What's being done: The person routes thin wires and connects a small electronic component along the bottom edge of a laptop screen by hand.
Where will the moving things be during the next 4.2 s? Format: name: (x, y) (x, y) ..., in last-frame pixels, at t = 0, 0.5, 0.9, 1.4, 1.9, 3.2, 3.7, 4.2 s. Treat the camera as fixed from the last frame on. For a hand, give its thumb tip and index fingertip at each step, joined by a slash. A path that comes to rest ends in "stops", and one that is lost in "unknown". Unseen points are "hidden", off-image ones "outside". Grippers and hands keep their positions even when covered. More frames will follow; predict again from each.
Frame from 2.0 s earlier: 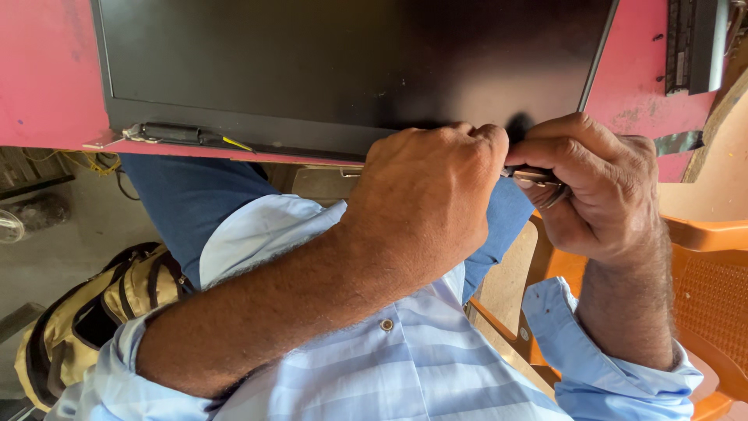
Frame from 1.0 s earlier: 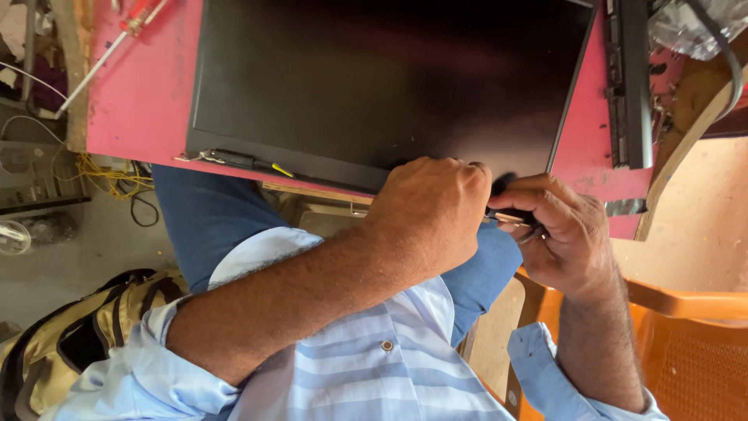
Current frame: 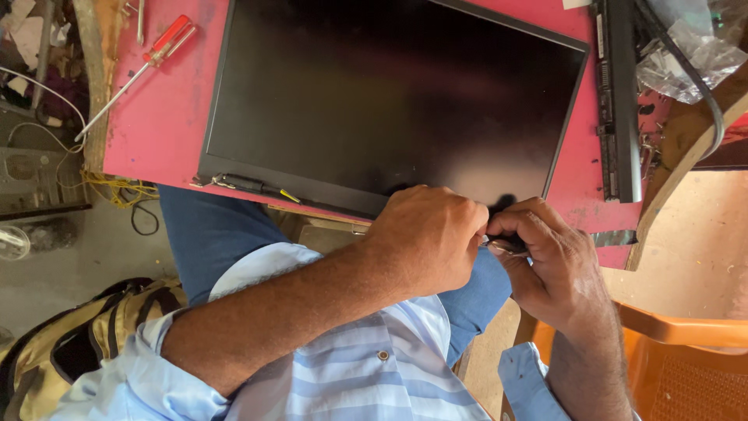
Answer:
black laptop screen panel: (392, 99) (383, 100) (375, 104) (377, 117) (383, 131) (382, 129) (384, 123) (409, 116)
metal tweezers: (520, 255) (523, 255) (522, 258) (540, 265) (532, 252) (536, 264) (541, 266) (547, 264)
left hand: (471, 241)/(468, 240) (459, 249)/(467, 234) (462, 245)/(462, 227) (472, 239)/(466, 236) (481, 237)/(474, 227) (484, 233)/(477, 230) (487, 242)/(479, 232) (485, 233)/(480, 236)
right hand: (496, 245)/(496, 226) (493, 249)/(496, 228) (482, 252)/(490, 231) (499, 273)/(501, 230) (511, 253)/(512, 231) (501, 252)/(513, 233) (500, 254)/(513, 232) (506, 256)/(519, 234)

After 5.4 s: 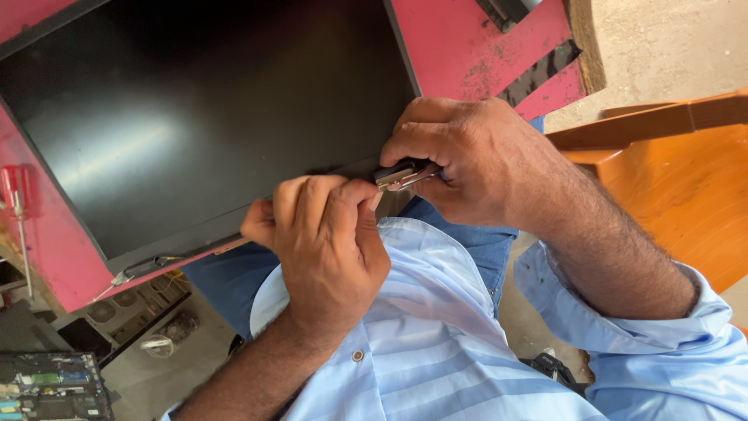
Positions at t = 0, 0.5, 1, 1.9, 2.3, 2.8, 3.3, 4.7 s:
black laptop screen panel: (210, 103) (210, 104) (202, 111) (195, 121) (208, 128) (222, 132) (261, 73) (230, 129)
metal tweezers: (421, 175) (425, 176) (414, 187) (418, 188) (429, 150) (383, 140) (414, 125) (416, 146)
thin black and white wires: (380, 194) (385, 193) (380, 190) (367, 183) (364, 179) (365, 186) hidden hidden
left hand: (372, 195)/(369, 192) (380, 197)/(376, 190) (368, 195)/(371, 191) (360, 194)/(362, 186) (365, 196)/(360, 186) (367, 205)/(357, 189) (377, 206)/(372, 197) (329, 199)/(333, 201)
right hand: (413, 183)/(391, 156) (413, 182)/(394, 157) (399, 178)/(391, 156) (379, 166)/(373, 151) (398, 175)/(382, 153) (383, 177)/(405, 159) (437, 159)/(445, 141) (402, 163)/(388, 155)

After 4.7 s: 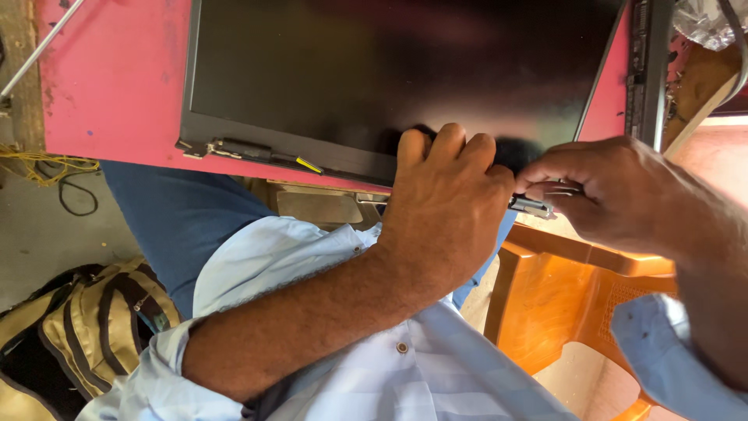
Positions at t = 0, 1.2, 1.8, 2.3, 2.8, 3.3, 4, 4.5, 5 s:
black laptop screen panel: (397, 64) (411, 75) (397, 73) (419, 65) (474, 47) (541, 54) (541, 46) (489, 33) (455, 22)
metal tweezers: (563, 189) (548, 226) (575, 227) (561, 234) (503, 264) (460, 288) (537, 293) (552, 267) (541, 264)
thin black and white wires: hidden hidden hidden hidden hidden hidden (523, 209) (505, 213) (517, 207)
left hand: (493, 194)/(489, 196) (504, 211)/(497, 197) (540, 210)/(533, 188) (550, 205)/(546, 187) (549, 221)/(563, 192) (544, 204)/(570, 193) (519, 225)/(539, 195) (493, 216)/(516, 194) (507, 206)/(527, 186)
right hand: (538, 195)/(521, 181) (515, 193)/(541, 190) (525, 199)/(556, 194) (527, 195)/(556, 191) (533, 218)/(595, 202) (444, 257)/(463, 246) (505, 254)/(537, 242) (510, 231)/(553, 205) (498, 230)/(532, 206)

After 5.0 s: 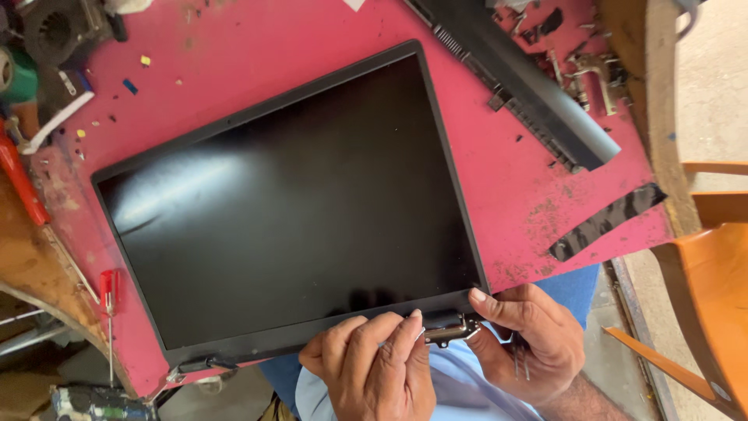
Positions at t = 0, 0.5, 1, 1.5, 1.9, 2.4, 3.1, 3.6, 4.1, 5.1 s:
black laptop screen panel: (292, 210) (269, 230) (249, 273) (254, 272) (252, 257) (276, 226) (289, 231) (282, 214) (277, 214) (264, 251)
metal tweezers: (520, 354) (502, 347) (468, 350) (468, 356) (497, 345) (537, 343) (528, 356) (536, 353) (537, 349) (632, 253)
left hand: (423, 324)/(414, 313) (428, 327)/(424, 304) (415, 331)/(410, 320) (413, 326)/(414, 323) (433, 334)/(424, 316) (435, 323)/(435, 304) (428, 332)/(436, 308) (434, 321)/(416, 309) (431, 309)/(419, 306) (352, 370)/(344, 368)
right hand: (468, 321)/(479, 292) (465, 304)/(494, 288) (456, 291)/(457, 289) (449, 293)/(443, 295) (463, 300)/(484, 272) (484, 299)/(507, 293) (482, 312)/(496, 304) (488, 307)/(496, 292) (487, 303)/(493, 287) (625, 282)/(631, 217)

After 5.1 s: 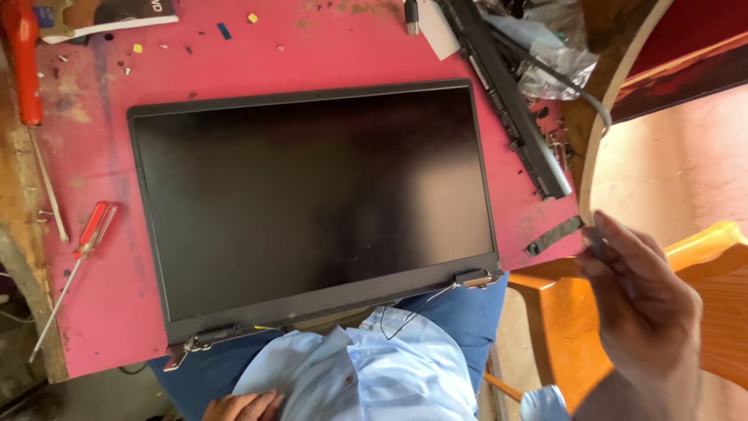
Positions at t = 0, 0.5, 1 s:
metal tweezers: (597, 242) (520, 174) (522, 172)
left hand: (279, 392)/(273, 388) (266, 376)/(261, 376) (251, 391)/(240, 392)
right hand: (589, 263)/(600, 219) (531, 192)/(535, 175) (539, 191)/(544, 179)

